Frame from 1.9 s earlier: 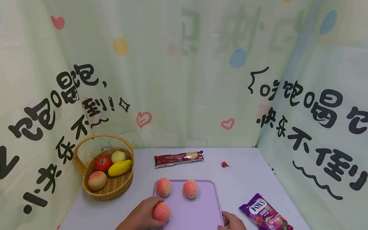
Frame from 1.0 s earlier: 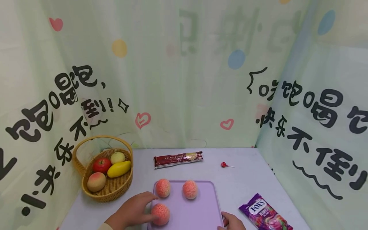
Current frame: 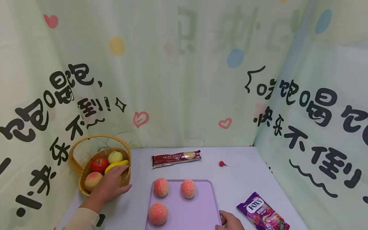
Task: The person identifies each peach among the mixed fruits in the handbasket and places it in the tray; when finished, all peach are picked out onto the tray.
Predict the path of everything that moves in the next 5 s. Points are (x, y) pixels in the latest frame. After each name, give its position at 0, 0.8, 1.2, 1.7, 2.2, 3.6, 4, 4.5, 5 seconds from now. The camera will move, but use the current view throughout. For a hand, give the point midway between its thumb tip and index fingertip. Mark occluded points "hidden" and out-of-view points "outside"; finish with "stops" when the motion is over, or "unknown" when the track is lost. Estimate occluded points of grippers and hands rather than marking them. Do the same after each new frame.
pale yellow-pink peach: (93, 181) (93, 181) (93, 181) (93, 181) (98, 178) (100, 174) (100, 174) (102, 172) (109, 172)
left hand: (137, 175) (121, 165) (117, 167) (112, 173) (111, 178) (109, 171) (109, 172) (110, 171) (118, 170)

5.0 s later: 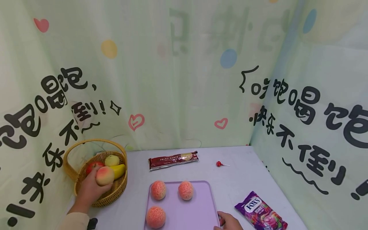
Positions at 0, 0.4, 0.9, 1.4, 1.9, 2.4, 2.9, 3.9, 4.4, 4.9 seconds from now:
pale yellow-pink peach: (105, 176) (110, 177) (117, 178) (127, 178) (138, 180) (148, 186) (157, 190) (171, 203) (175, 206) (181, 210)
left hand: (114, 174) (119, 175) (127, 175) (136, 175) (148, 179) (158, 184) (167, 188) (179, 201) (184, 204) (189, 207)

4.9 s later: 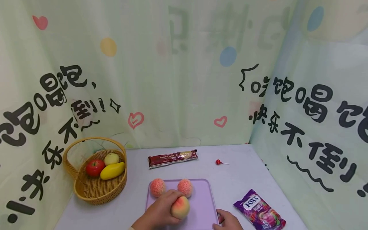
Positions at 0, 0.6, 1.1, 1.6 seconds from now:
pale yellow-pink peach: (180, 208) (188, 213) stops
left hand: (188, 205) (196, 212) stops

